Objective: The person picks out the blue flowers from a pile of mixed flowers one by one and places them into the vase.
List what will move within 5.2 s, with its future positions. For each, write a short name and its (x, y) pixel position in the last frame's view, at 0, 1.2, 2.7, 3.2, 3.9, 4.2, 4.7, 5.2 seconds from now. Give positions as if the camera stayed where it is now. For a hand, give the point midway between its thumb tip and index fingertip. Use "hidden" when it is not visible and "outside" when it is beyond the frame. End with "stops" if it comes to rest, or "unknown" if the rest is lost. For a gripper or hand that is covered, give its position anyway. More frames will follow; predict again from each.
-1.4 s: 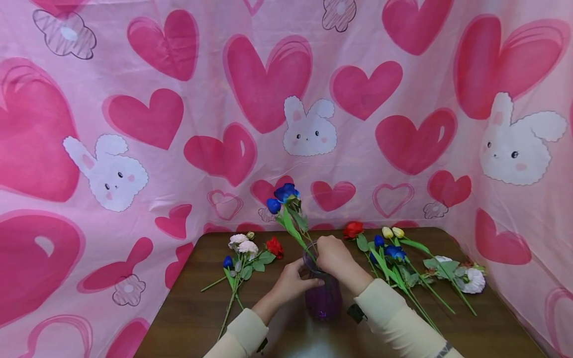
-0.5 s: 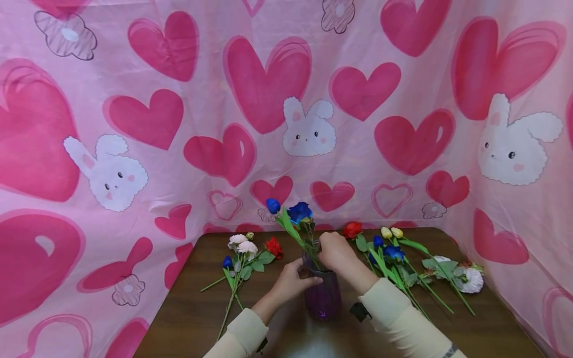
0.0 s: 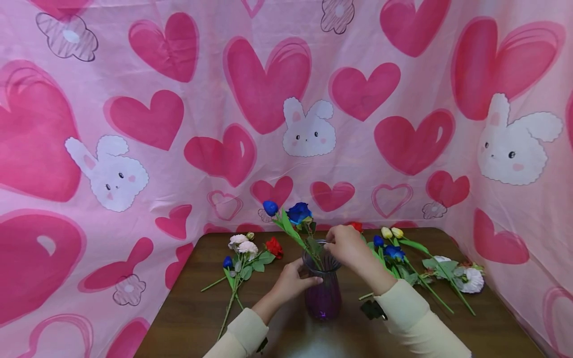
pale pink flower sprig: (243, 272) (243, 272) (243, 272) (243, 272) (243, 272) (243, 272) (253, 272) (256, 272)
left hand: (321, 272) (320, 274) (275, 266) (230, 282) (231, 308) (230, 306) (250, 299) (261, 301)
right hand: (326, 247) (330, 259) stops

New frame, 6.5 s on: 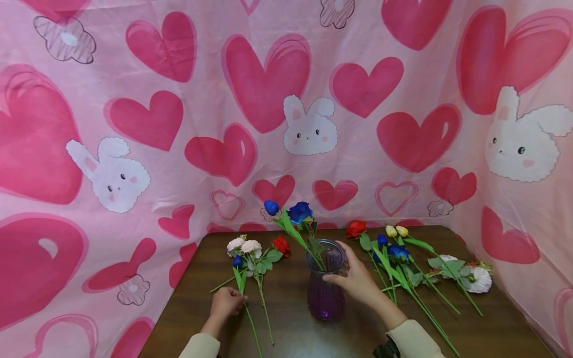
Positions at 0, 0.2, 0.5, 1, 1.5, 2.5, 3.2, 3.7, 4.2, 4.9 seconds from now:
blue tulip: (244, 299) (244, 300) (244, 299) (245, 299) (243, 299) (241, 298) (237, 280) (243, 263) (259, 245) (291, 232)
left hand: (242, 303) (243, 308) (245, 311) (245, 312) (243, 312) (241, 304) (239, 285) (244, 268) (261, 256) (295, 244)

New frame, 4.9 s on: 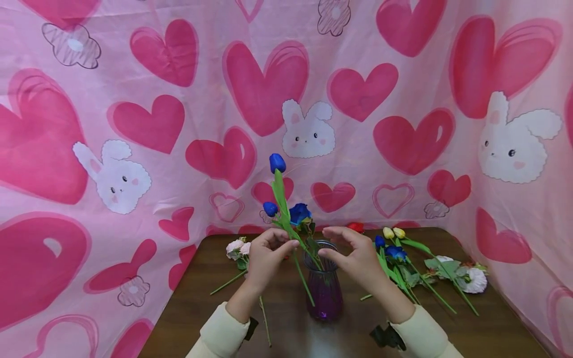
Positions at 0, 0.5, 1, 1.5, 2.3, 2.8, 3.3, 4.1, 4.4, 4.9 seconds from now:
blue tulip: (290, 229) (301, 220) (303, 221) (306, 218) (314, 200) (296, 218) (286, 237) (286, 245) (289, 245) (291, 243)
left hand: (294, 243) (308, 238) (311, 238) (303, 236) (307, 267) (322, 268) stops
right hand: (324, 244) (310, 257) (312, 257) (315, 251) (317, 228) (311, 244) (308, 260) (310, 269) (318, 271) (320, 271)

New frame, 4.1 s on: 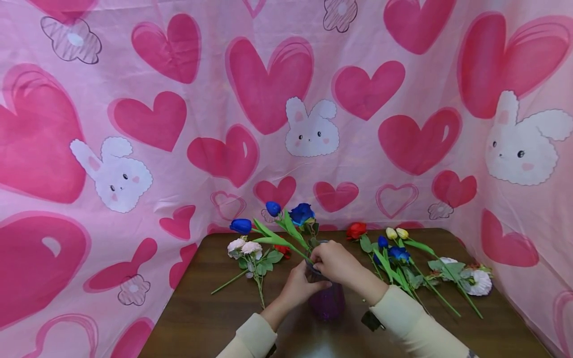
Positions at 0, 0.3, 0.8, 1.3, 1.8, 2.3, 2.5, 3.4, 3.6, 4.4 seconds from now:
right hand: (313, 270) (321, 272) (323, 272) (320, 271) (317, 263) (340, 235) (360, 228) (398, 263) (403, 277) (401, 308)

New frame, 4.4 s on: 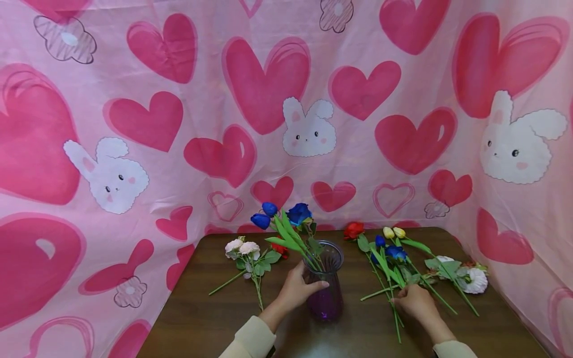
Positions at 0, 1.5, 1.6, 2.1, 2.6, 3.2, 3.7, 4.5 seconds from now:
blue tulip: (401, 281) (401, 282) (401, 282) (399, 281) (389, 271) (380, 245) (377, 235) (365, 209)
left hand: (325, 270) (325, 271) (325, 271) (325, 271) (325, 271) (325, 270) (315, 270) (311, 258)
right hand: (398, 307) (402, 317) (403, 317) (408, 308) (396, 293) (386, 271) (380, 258) (365, 244)

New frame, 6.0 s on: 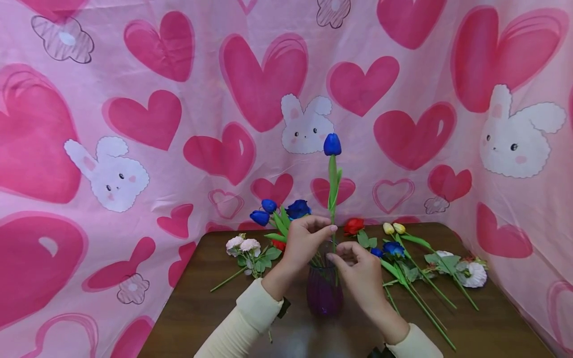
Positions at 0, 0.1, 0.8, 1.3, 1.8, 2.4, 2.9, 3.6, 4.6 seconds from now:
blue tulip: (333, 214) (333, 212) (325, 201) (337, 210) (342, 216) (350, 226) (352, 231) (348, 233) (347, 234)
left hand: (335, 227) (335, 225) (328, 208) (337, 221) (339, 232) (342, 243) (340, 250) (335, 254) (340, 253)
right hand: (333, 255) (333, 254) (342, 252) (334, 262) (329, 267) stops

